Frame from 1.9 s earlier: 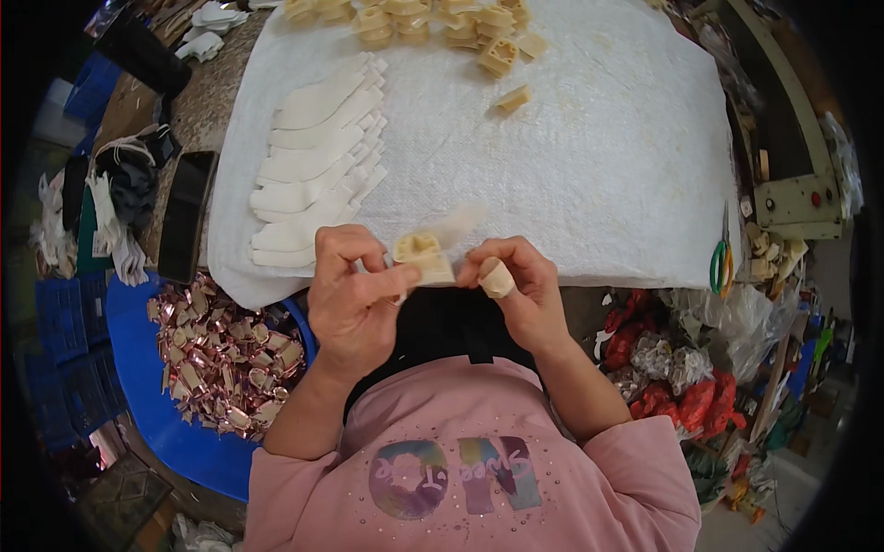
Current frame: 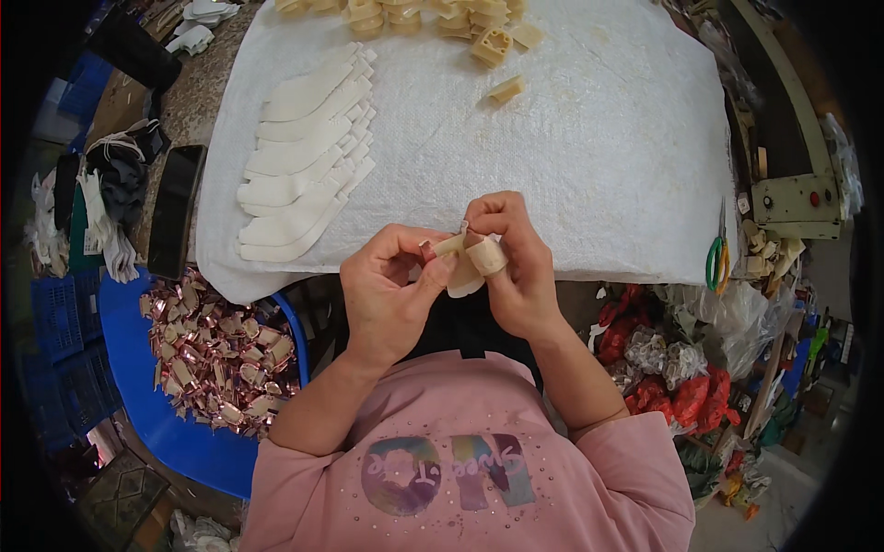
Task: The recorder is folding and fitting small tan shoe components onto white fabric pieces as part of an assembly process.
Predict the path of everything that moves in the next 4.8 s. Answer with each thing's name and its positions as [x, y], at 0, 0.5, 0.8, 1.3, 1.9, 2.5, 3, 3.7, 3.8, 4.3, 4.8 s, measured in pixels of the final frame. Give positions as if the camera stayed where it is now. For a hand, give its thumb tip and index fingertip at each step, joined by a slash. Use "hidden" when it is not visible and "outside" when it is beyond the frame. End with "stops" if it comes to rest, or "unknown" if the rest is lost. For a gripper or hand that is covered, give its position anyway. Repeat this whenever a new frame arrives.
tan plastic heel block: [453, 258] [460, 268] [465, 260] [451, 273] [448, 269] [441, 256] [453, 288] [433, 250] [450, 245] [453, 271] [448, 265]
white and metallic pink fabric strip: [464, 280] [474, 263] [452, 258] [437, 253] [427, 250] [421, 244] [437, 263] [435, 240] [455, 242] [446, 295] [456, 287]
left hand: [450, 258]/[443, 249] [457, 271]/[446, 259] [458, 289]/[463, 284] [442, 271]/[449, 221] [431, 260]/[433, 202] [380, 245]/[424, 178] [437, 273]/[448, 205] [462, 310]/[413, 192] [470, 297]/[428, 198] [459, 284]/[456, 240] [471, 271]/[435, 249]
right hand: [471, 252]/[469, 233] [498, 269]/[487, 243] [473, 271]/[464, 214] [450, 289]/[460, 240] [464, 266]/[428, 239] [486, 233]/[434, 213] [451, 249]/[438, 250] [443, 263]/[448, 246] [455, 256]/[459, 236] [472, 261]/[466, 247] [473, 245]/[452, 232]

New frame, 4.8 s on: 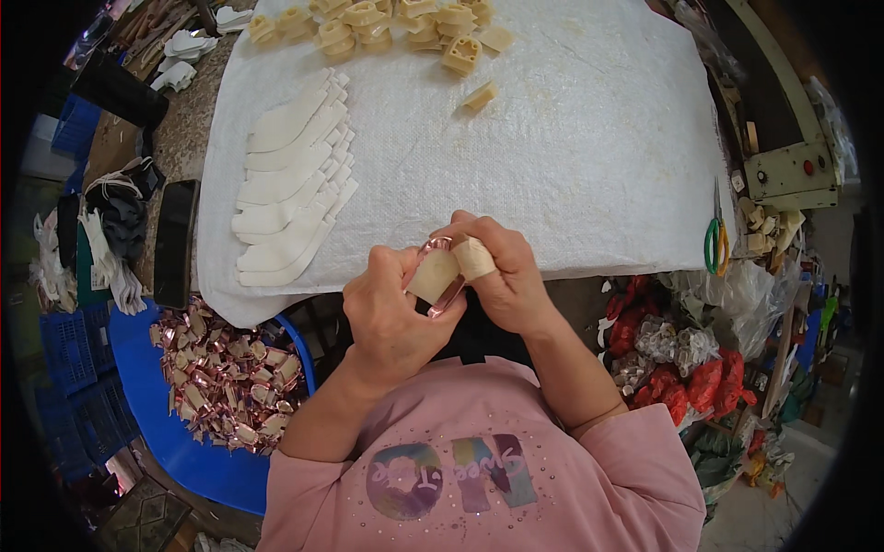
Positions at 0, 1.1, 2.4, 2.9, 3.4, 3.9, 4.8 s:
tan plastic heel block: [434, 276] [202, 326] [179, 366] hidden hidden hidden hidden
white and metallic pink fabric strip: [443, 297] [191, 324] [174, 367] hidden hidden hidden hidden
white and metallic pink fabric strip: hidden hidden hidden [276, 125] [275, 129] [312, 31] [319, 212]
left hand: [459, 279]/[419, 262] [214, 313]/[191, 310] [186, 359]/[167, 363] [193, 376]/[160, 362] [298, 211]/[294, 175] [338, 200]/[319, 148] [327, 268]/[320, 233]
right hand: [455, 254]/[435, 244] [568, 340]/[570, 340] [558, 398]/[551, 396] [445, 197]/[434, 177] [336, 113]/[323, 116] [359, 42]/[354, 42] [352, 194]/[342, 184]

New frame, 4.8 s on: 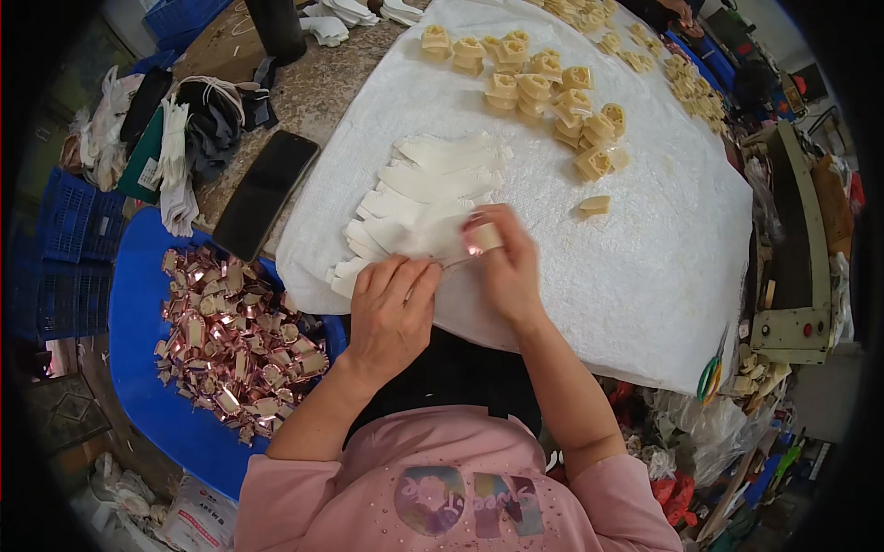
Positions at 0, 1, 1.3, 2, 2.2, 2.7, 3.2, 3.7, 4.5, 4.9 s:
tan plastic heel block: [593, 207] [573, 249] [566, 290] [548, 338] [550, 337] [539, 318] [524, 314] [541, 340] [511, 312] [537, 349]
white and metallic pink fabric strip: [449, 246] [489, 273] [496, 271] [520, 303] [517, 307] [511, 302] [512, 316] [535, 333] [538, 293] [555, 334]
left hand: [423, 294]/[439, 263] [481, 280]/[494, 254] [473, 267]/[496, 253] [511, 315]/[532, 301] [512, 321]/[529, 304] [497, 313]/[506, 295] [509, 319]/[515, 302] [525, 335]/[532, 317] [494, 329]/[508, 327] [517, 356]/[528, 353]
right hand: [476, 242]/[473, 230] [585, 267]/[580, 241] [567, 299]/[564, 272] [544, 334]/[577, 329] [543, 335]/[579, 329] [542, 328]/[559, 316] [529, 339]/[529, 327] [533, 346]/[537, 338] [537, 351]/[545, 332] [576, 348]/[558, 331]

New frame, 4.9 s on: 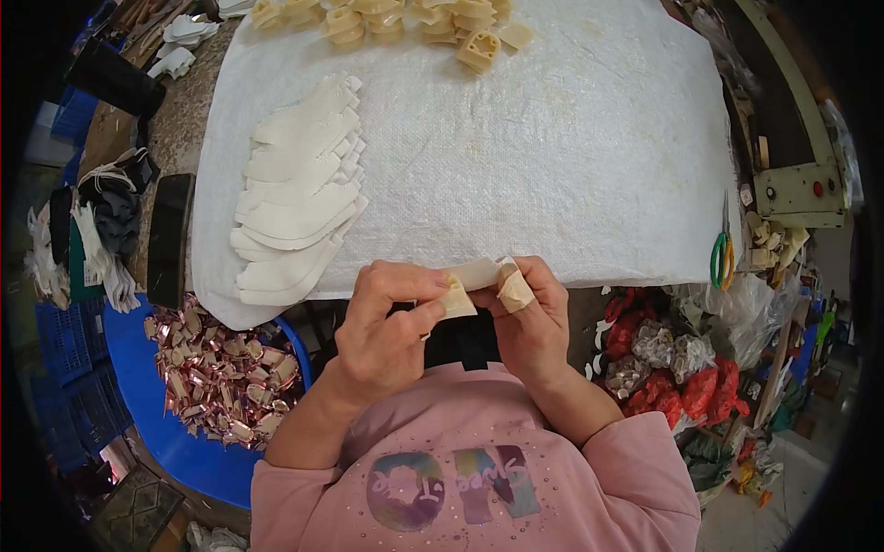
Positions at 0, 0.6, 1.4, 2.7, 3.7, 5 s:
tan plastic heel block: [454, 298] [455, 281] [445, 269] [462, 293] [451, 289] [445, 283]
white and metallic pink fabric strip: [472, 273] [466, 285] [461, 277] [444, 289] [436, 269] [436, 307]
left hand: [439, 312]/[440, 308] [434, 296]/[438, 298] [443, 271]/[433, 258] [441, 300]/[453, 237] [430, 270]/[436, 224] [459, 302]/[446, 250]
right hand: [515, 280]/[488, 264] [481, 282]/[467, 267] [473, 262]/[458, 230] [469, 305]/[476, 252] [460, 293]/[432, 258] [475, 238]/[461, 257]

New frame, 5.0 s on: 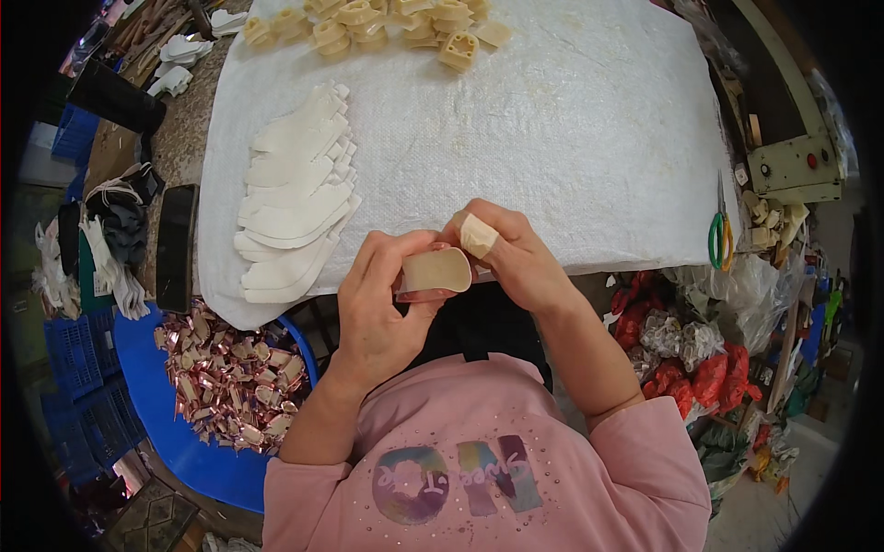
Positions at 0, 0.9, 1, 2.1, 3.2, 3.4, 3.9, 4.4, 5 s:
tan plastic heel block: [435, 270] [446, 268] [448, 267] [402, 292] hidden hidden hidden hidden hidden
white and metallic pink fabric strip: [428, 294] [456, 289] [458, 288] [396, 282] hidden hidden hidden hidden hidden
white and metallic pink fabric strip: [296, 224] [296, 224] [296, 224] [296, 224] [296, 224] [212, 150] [351, 222] [392, 214] [431, 185]
tan plastic heel block: [460, 48] [460, 48] [460, 48] [460, 48] [460, 48] [460, 48] [460, 48] [486, 51] [436, 162]
tan plastic heel block: [454, 62] [454, 62] [454, 62] [454, 62] [454, 62] [454, 62] [454, 62] [480, 62] [462, 99]
left hand: [451, 289]/[434, 239] [469, 269]/[435, 245] [468, 269]/[433, 247] [397, 301]/[385, 294] [369, 260]/[360, 224] [365, 271]/[354, 230] [327, 234]/[355, 209] [384, 227]/[413, 209] [420, 206]/[431, 176]
right hand: [461, 225]/[450, 246] [461, 242]/[442, 244] [462, 239]/[441, 242] [409, 265]/[400, 256] [350, 188]/[326, 163] [288, 116]/[277, 63] [425, 184]/[413, 168] [479, 64]/[492, 25] [457, 188]/[438, 153]

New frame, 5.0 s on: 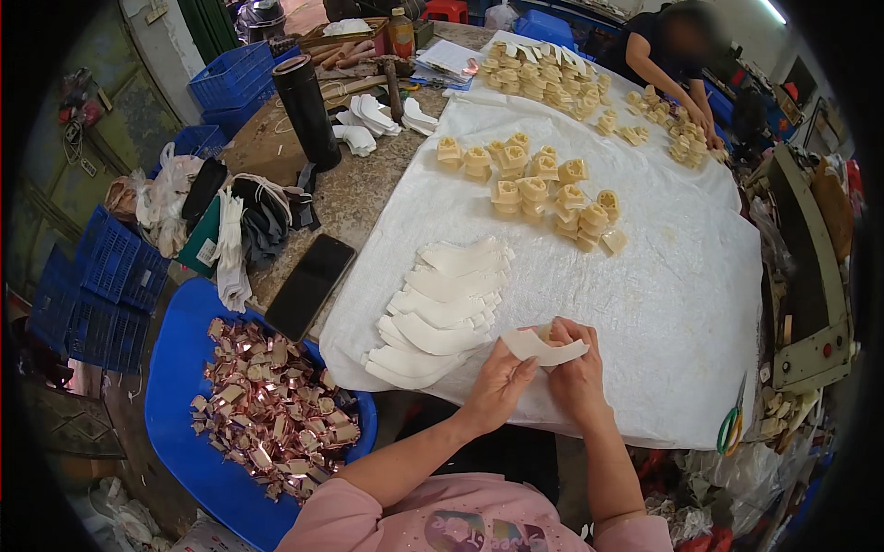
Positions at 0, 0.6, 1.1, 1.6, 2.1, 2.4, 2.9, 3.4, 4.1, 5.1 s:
white and metallic pink fabric strip: [543, 351] [556, 349] [538, 346] [505, 363] [515, 386] [511, 392] [518, 395] [524, 397] [534, 417] [548, 409]
tan plastic heel block: [547, 333] [570, 335] [606, 317] [591, 377] [555, 416] [555, 412] [548, 404] [543, 399] [544, 436] [545, 416]
tan plastic heel block: [580, 292] [556, 329] [557, 344] stops
left hand: [531, 363]/[543, 343] [550, 362]/[558, 353] [529, 353]/[535, 335] [497, 369]/[513, 351] [514, 402]/[538, 380] [514, 410]/[535, 384] [514, 398]/[520, 389] [529, 408]/[532, 392] [542, 418]/[532, 416] [524, 425]/[531, 423]
right hand: [551, 355]/[551, 327] [577, 345]/[585, 314] [594, 337]/[606, 313] [580, 391]/[597, 367] [549, 411]/[569, 405] [546, 410]/[569, 402] [550, 417]/[559, 406] [544, 420]/[543, 406] [536, 436]/[536, 429] [567, 420]/[553, 407]

